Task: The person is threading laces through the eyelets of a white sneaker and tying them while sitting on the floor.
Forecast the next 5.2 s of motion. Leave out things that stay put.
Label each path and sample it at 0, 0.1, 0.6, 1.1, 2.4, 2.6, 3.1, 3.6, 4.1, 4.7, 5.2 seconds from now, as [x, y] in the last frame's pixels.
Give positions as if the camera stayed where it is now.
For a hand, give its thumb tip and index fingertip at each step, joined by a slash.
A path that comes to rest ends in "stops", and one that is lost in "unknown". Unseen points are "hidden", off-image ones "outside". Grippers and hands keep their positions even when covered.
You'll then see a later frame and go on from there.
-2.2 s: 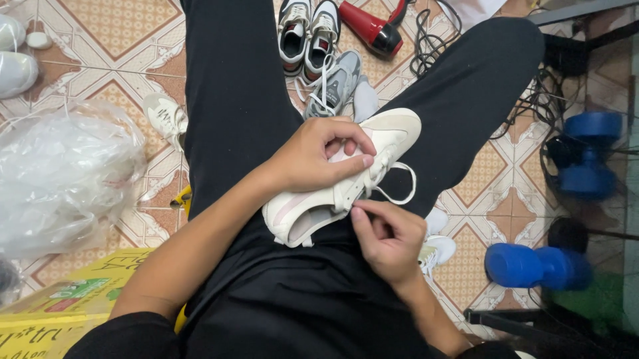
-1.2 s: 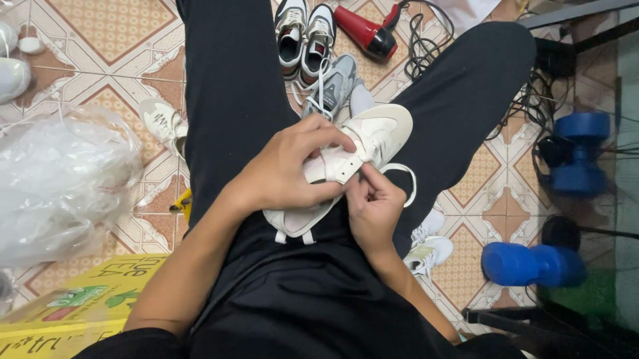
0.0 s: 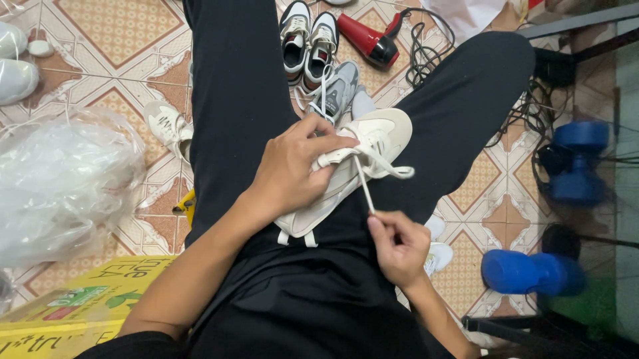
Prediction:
white flat shoelace: [365, 176] [360, 179] [366, 183] [367, 186] [366, 186] [362, 176] [376, 155] [365, 160] [370, 158] [377, 154] [381, 143]
left hand: [332, 160]/[354, 147] [331, 159]/[351, 145] [325, 157]/[345, 141] [324, 157]/[346, 141] [331, 157]/[344, 139] [334, 158]/[345, 138] [330, 156]/[346, 140] [335, 154]/[346, 134] [337, 156]/[351, 134] [343, 141]/[358, 147] [349, 139]/[352, 146]
right hand: [372, 218]/[371, 213] [372, 229]/[370, 226] [402, 253]/[401, 256] [405, 264]/[407, 269] [414, 189]/[417, 182] [363, 190]/[367, 190] [295, 210]/[304, 213] [361, 163]/[369, 165] [368, 158]/[370, 164] [365, 161]/[371, 152] [364, 160]/[367, 142]

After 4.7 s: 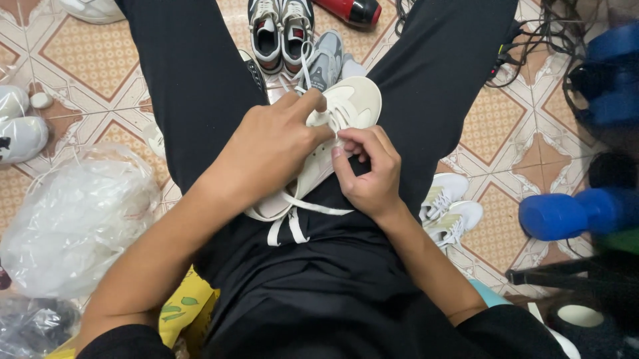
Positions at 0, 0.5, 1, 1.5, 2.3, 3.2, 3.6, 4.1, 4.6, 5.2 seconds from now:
white sneaker with pink stripes: [316, 150] [317, 152] [312, 155] [311, 149] [308, 145] [297, 147] [288, 149] [294, 147] stops
white flat shoelace: [336, 138] [337, 126] [334, 131] [329, 129] [325, 128] [310, 130] [302, 133] [306, 130] [305, 135] [314, 121]
left hand: [305, 132]/[321, 134] [313, 128]/[318, 134] [316, 140]/[325, 143] [308, 137]/[319, 141] [310, 138]/[310, 147] [304, 125]/[297, 133] [294, 120]/[295, 120] [298, 113]/[316, 103] [297, 125]/[301, 101] [277, 132]/[275, 137]
right hand: [336, 146]/[339, 135] [331, 145]/[331, 127] [331, 156]/[333, 149] [329, 156]/[332, 134] [327, 148]/[327, 125] [313, 152]/[313, 130] [292, 166]/[300, 134] [319, 151]/[322, 146] [310, 141]/[308, 132] [309, 150]/[318, 156]

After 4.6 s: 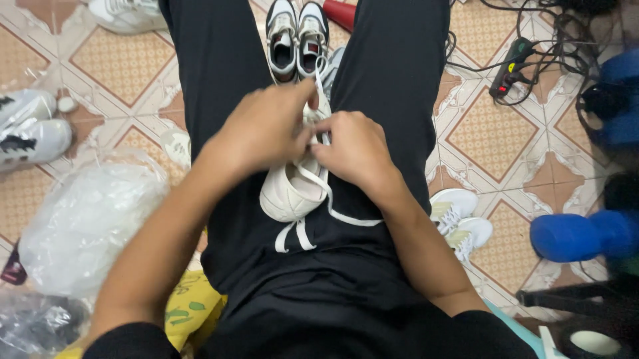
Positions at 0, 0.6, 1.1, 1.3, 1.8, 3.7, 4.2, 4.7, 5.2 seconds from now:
white sneaker with pink stripes: [304, 155] [306, 151] [325, 166] [324, 189] [323, 183] [322, 179] [322, 179] [313, 167] [311, 170]
white flat shoelace: [313, 140] [322, 127] [315, 179] [324, 146] [342, 135] hidden hidden hidden [510, 149]
left hand: [306, 130]/[310, 106] [287, 137]/[284, 141] [292, 155]/[302, 156] [295, 166]/[304, 168] [302, 164]/[310, 151] [221, 122]/[223, 118] [274, 130]/[285, 123] [356, 159]/[352, 160] [348, 169]/[357, 151]
right hand: [318, 146]/[317, 136] [318, 155]/[326, 161] [348, 141]/[356, 123] [335, 166]/[349, 154] [354, 153]/[347, 160] unknown

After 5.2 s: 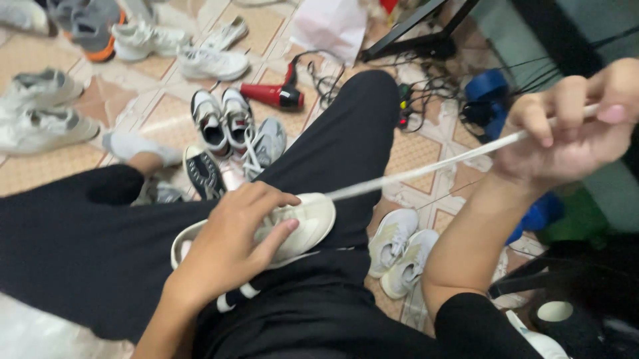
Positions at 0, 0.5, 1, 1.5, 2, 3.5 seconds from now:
white sneaker with pink stripes: [256, 235] [266, 231] [263, 233] [262, 233] [262, 234] [269, 236]
white flat shoelace: [414, 174] [298, 200] [272, 215] [269, 217] [264, 221] [251, 230]
left hand: [288, 227]/[292, 208] [252, 243]/[248, 221] [259, 241]/[253, 229] [255, 239]/[257, 236] [243, 226]/[258, 236] [215, 225]/[230, 214]
right hand: [622, 100]/[636, 80] [339, 213]/[330, 197] [282, 233]/[277, 227] [274, 229]/[269, 241] [270, 237]/[265, 222] [278, 250]/[281, 243]

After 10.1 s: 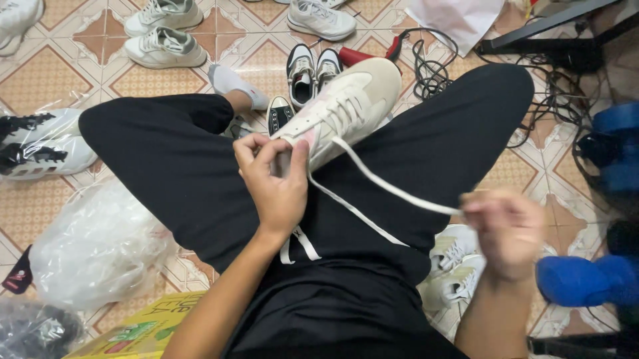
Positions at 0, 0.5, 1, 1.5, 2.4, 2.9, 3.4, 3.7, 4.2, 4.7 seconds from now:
white sneaker with pink stripes: [334, 118] [363, 156] [366, 162] [367, 159] [353, 153] [339, 171] [353, 166] stops
white flat shoelace: [384, 184] [365, 175] [371, 178] [369, 175] [363, 168] [352, 187] [355, 177] stops
left hand: [304, 144]/[292, 146] [332, 176]/[323, 190] [344, 178]/[333, 191] [341, 176]/[329, 190] [340, 186]/[326, 198] [318, 206]/[310, 207] [323, 192]/[313, 167] [323, 195]/[314, 175] [324, 194]/[315, 173] [323, 190]/[321, 168]
right hand: [487, 205]/[473, 205] [363, 186]/[360, 192] [366, 185]/[361, 201] [368, 184]/[355, 192] [358, 177]/[347, 192] [341, 205]/[340, 211] [344, 189]/[342, 198] [344, 190]/[347, 194] stops

